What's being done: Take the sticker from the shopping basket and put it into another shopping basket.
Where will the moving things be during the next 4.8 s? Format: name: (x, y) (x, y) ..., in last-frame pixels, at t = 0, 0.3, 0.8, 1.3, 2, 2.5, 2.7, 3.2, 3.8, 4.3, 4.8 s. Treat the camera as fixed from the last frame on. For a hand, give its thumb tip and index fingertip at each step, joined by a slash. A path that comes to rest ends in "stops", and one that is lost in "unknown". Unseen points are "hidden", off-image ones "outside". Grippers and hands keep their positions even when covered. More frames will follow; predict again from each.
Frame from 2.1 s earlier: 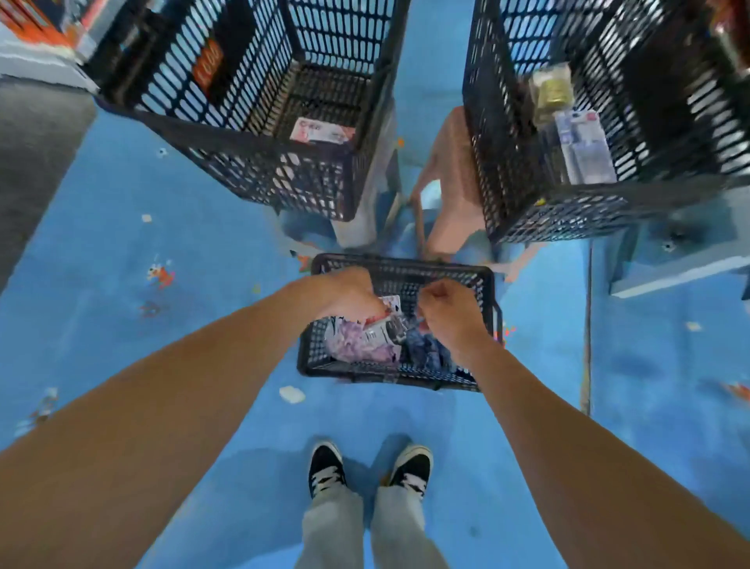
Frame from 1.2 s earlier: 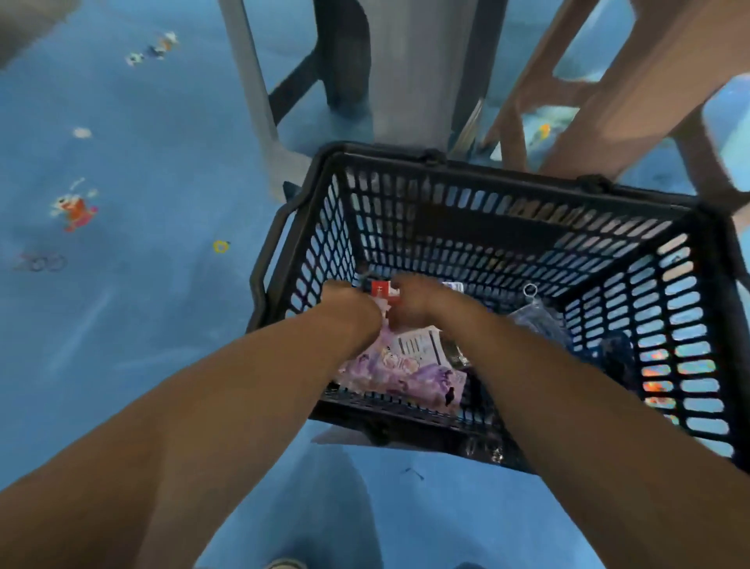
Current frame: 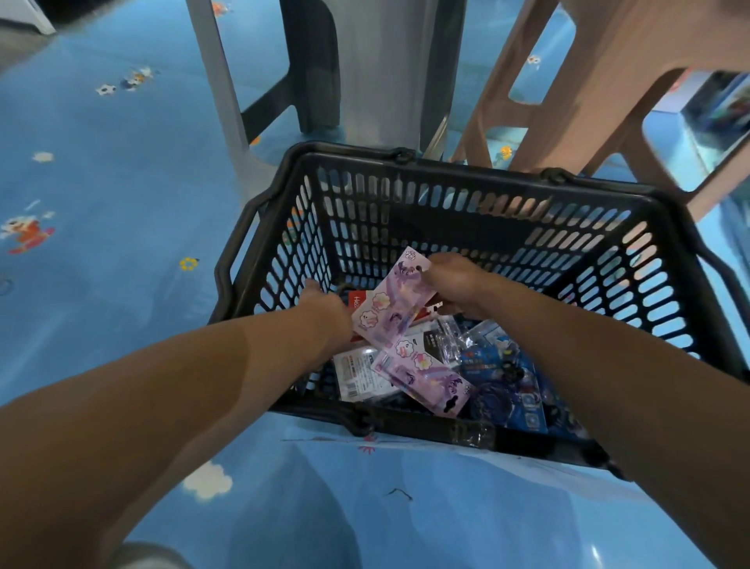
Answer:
pink cartoon blister pack: (394, 298) (414, 285) (424, 297) (387, 270) (362, 265) (370, 245) (379, 247) (385, 260) (358, 231) (371, 246) (381, 245)
pink cartoon blister pack: (424, 378) (424, 378) (424, 378) (424, 378) (417, 391) (450, 271) (460, 263) (452, 276) (479, 300) (440, 296) (434, 261)
blue-bordered sticky note pack: hidden hidden (332, 335) (340, 356) stops
left hand: (314, 346)/(337, 318) (318, 353)/(343, 320) (335, 303)/(343, 298) (410, 291)/(415, 287) (389, 275)/(372, 273) (389, 212)/(400, 255) (397, 210)/(403, 259) (435, 205)/(416, 246) (386, 227)/(360, 209) (401, 203)/(418, 232) (430, 221)/(393, 230)
right hand: (427, 284)/(417, 285) (445, 269)/(434, 270) (451, 266)/(438, 269) (413, 236)/(404, 232) (393, 368)/(388, 376) (467, 245)/(455, 244) (472, 240)/(461, 243) (408, 190)/(388, 238) (441, 226)/(430, 239) (409, 197)/(385, 231) (463, 210)/(449, 202)

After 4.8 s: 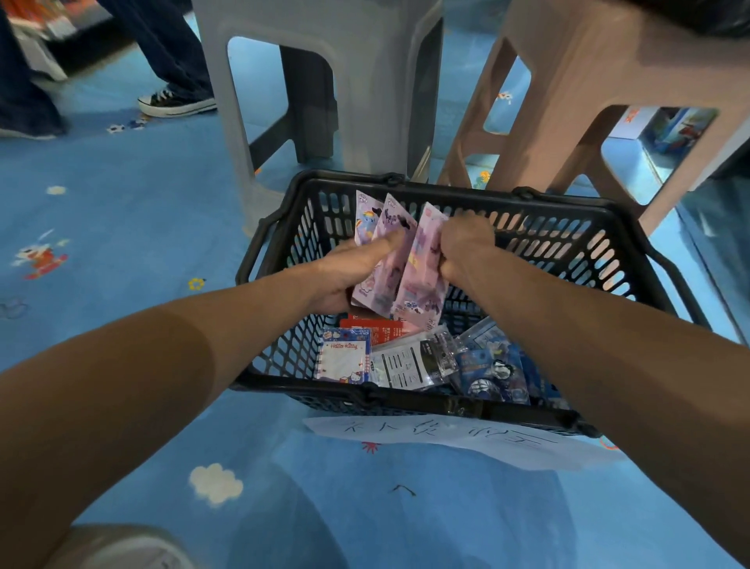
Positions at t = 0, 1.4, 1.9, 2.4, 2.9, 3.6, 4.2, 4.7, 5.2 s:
pink cartoon blister pack: (377, 253) (339, 200) (340, 201) (339, 202) (327, 177) hidden hidden outside outside
pink cartoon blister pack: (423, 266) (355, 191) (375, 195) (371, 198) (365, 170) hidden hidden outside outside
blue-bordered sticky note pack: (343, 355) (343, 355) (343, 355) (336, 358) (427, 236) hidden hidden outside outside
left hand: (418, 232)/(386, 244) (395, 220)/(383, 218) (383, 235)/(374, 214) (380, 242)/(364, 217) (372, 228)/(369, 198) unknown
right hand: (447, 224)/(434, 217) (381, 216)/(372, 266) (370, 330)/(369, 333) (351, 343)/(343, 342) (444, 212)/(437, 207) unknown

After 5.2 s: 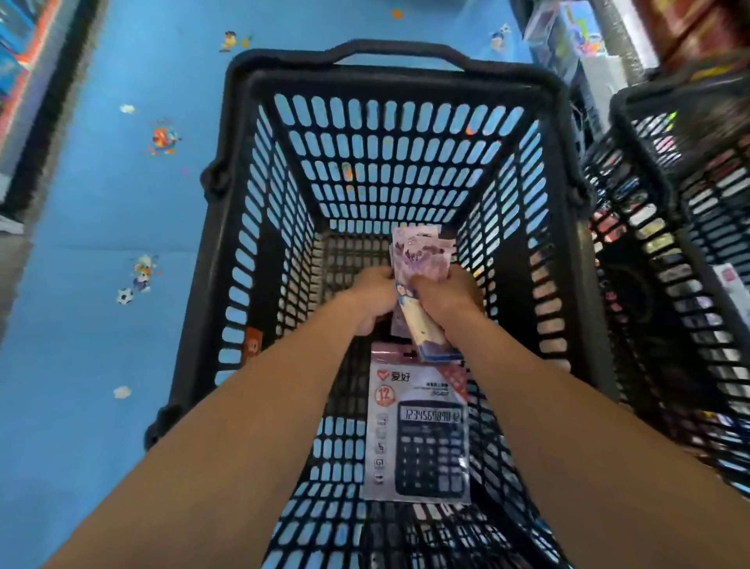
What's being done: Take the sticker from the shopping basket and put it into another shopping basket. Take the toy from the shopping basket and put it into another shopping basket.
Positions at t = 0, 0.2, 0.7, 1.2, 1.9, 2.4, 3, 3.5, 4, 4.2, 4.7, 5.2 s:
pink cartoon blister pack: (417, 260) (416, 262) (419, 303) (419, 303) (419, 303) (419, 303) (419, 303) (419, 303) (419, 303) hidden hidden hidden
pink cartoon blister pack: (427, 264) (425, 266) (435, 312) (435, 312) (435, 312) (435, 312) (435, 312) (435, 312) (435, 312) hidden hidden hidden
blue-bordered sticky note pack: (422, 320) (414, 323) (402, 303) (542, 209) outside (649, 228) (619, 244) outside hidden hidden hidden hidden
left hand: (414, 289)/(418, 292) (408, 293)/(414, 289) (379, 270)/(388, 283) (539, 151)/(551, 150) (742, 261)/outside (664, 265)/(630, 242) (686, 263)/(639, 254) outside outside outside (472, 530)/(453, 493) (450, 515)/(434, 467)
right hand: (411, 271)/(424, 276) (407, 270)/(421, 283) (449, 239)/(441, 258) (626, 138)/(598, 132) outside (663, 236)/(651, 239) (661, 246)/(646, 251) outside outside outside (485, 503)/(485, 494) (466, 486)/(468, 469)

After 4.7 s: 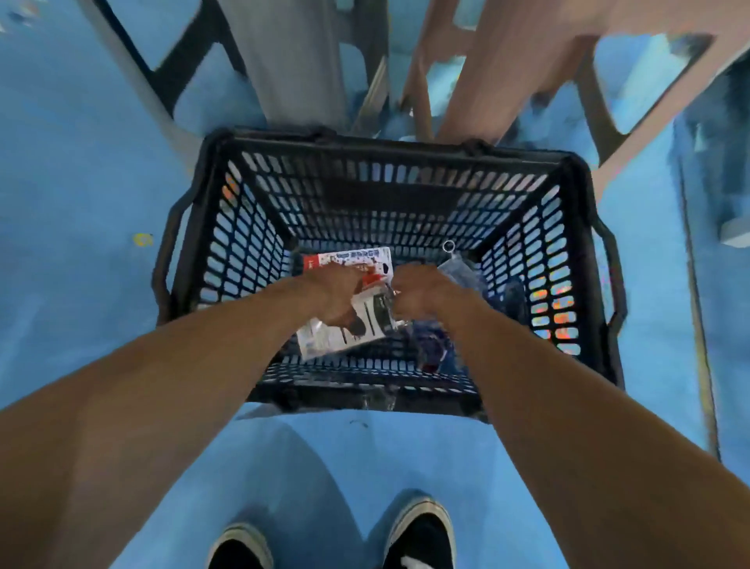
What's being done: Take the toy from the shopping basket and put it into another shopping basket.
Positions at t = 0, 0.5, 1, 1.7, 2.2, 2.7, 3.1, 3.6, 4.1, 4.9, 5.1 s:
stack of clear ruler sets with red labels: (348, 325) (345, 324) (340, 301) (324, 265) (327, 250) (315, 255) (322, 249) (303, 249) (322, 241) (352, 270) (363, 268)
blue Ultraman ruler set pouch: (461, 276) (461, 276) (461, 276) (461, 276) (461, 276) (461, 276) (461, 276) (461, 276) (461, 276) (461, 276) (430, 290)
left hand: (365, 336)/(353, 297) (348, 341)/(346, 293) (347, 335)/(351, 264) (346, 262)/(355, 260) (309, 210)/(347, 228) (311, 189)/(350, 221) (279, 173)/(338, 210) (260, 171)/(328, 212) (255, 166)/(324, 207) (386, 253)/(361, 232) (391, 252)/(370, 234)
right hand: (395, 308)/(398, 299) (380, 307)/(390, 292) (358, 260)/(357, 260) (326, 243)/(349, 241) (352, 224)/(357, 215) (302, 225)/(321, 233) (327, 222)/(338, 217) (310, 230)/(314, 223) (341, 224)/(343, 207) (442, 274)/(452, 260) (454, 282)/(462, 274)

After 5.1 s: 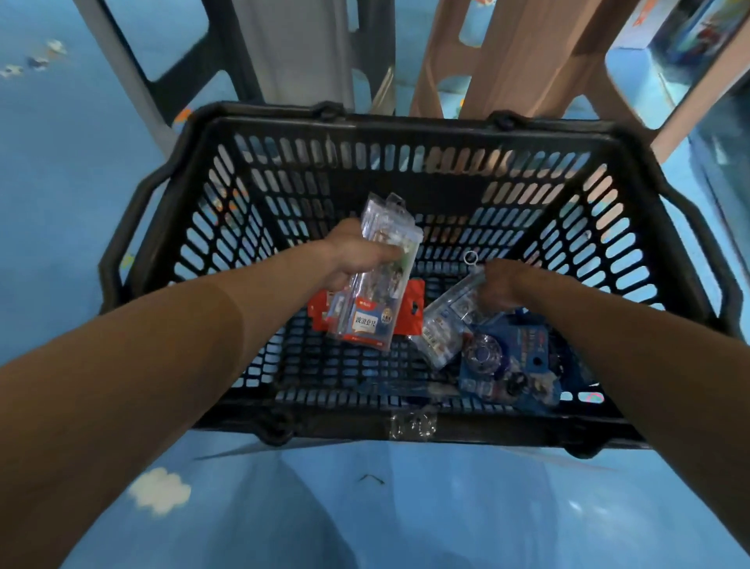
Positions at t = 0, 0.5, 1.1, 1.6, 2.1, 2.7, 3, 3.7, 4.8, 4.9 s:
stack of clear ruler sets with red labels: (376, 276) (370, 271) (376, 263) (366, 271) (340, 248) (322, 249) (294, 206) (277, 141) hidden hidden
blue Ultraman ruler set pouch: (451, 319) (443, 327) (443, 329) (445, 324) (380, 260) (369, 253) (335, 215) (307, 131) hidden hidden
left hand: (411, 256)/(383, 243) (406, 257)/(386, 239) (405, 248)/(401, 234) (395, 261)/(390, 243) (378, 236)/(381, 229) (366, 123)/(393, 201) (344, 167)/(347, 167) (305, 94)/(350, 125) unknown
right hand: (486, 299)/(493, 292) (472, 313)/(457, 270) (479, 296)/(458, 272) (476, 298)/(453, 281) (408, 184)/(394, 183) (386, 149)/(390, 186) (386, 133)/(428, 118) (296, 141)/(291, 108) unknown

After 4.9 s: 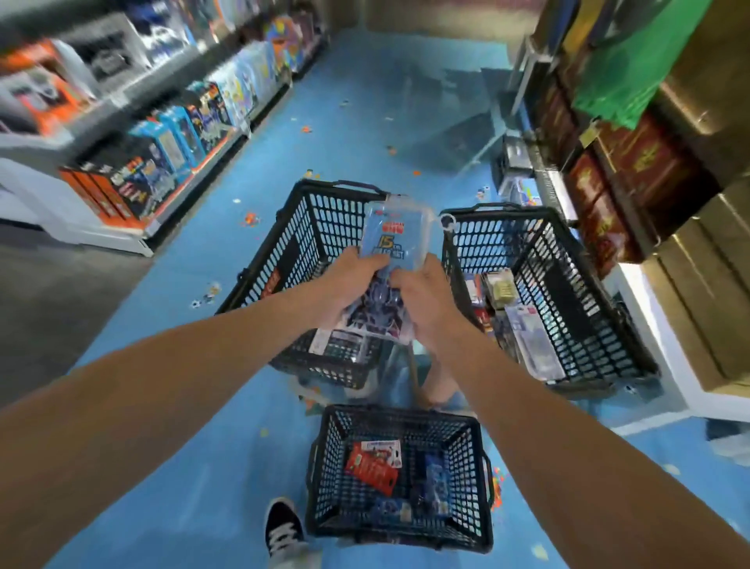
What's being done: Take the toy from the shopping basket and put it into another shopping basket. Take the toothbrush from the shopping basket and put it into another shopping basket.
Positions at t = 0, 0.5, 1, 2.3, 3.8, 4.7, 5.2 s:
stack of clear ruler sets with red labels: (377, 272) (324, 258) (325, 276) hidden hidden hidden hidden
blue Ultraman ruler set pouch: (388, 270) (330, 257) (331, 274) (329, 273) hidden hidden hidden
left hand: (390, 254)/(389, 264) (319, 262)/(329, 262) (332, 278)/(321, 279) (327, 271)/(330, 270) (355, 467)/(362, 449) (373, 464)/(374, 435) (365, 468)/(374, 439)
right hand: (385, 276)/(389, 260) (328, 266)/(328, 263) (336, 279)/(332, 279) (353, 274)/(348, 273) (382, 478)/(388, 455) (394, 461)/(387, 437) (407, 458)/(409, 446)

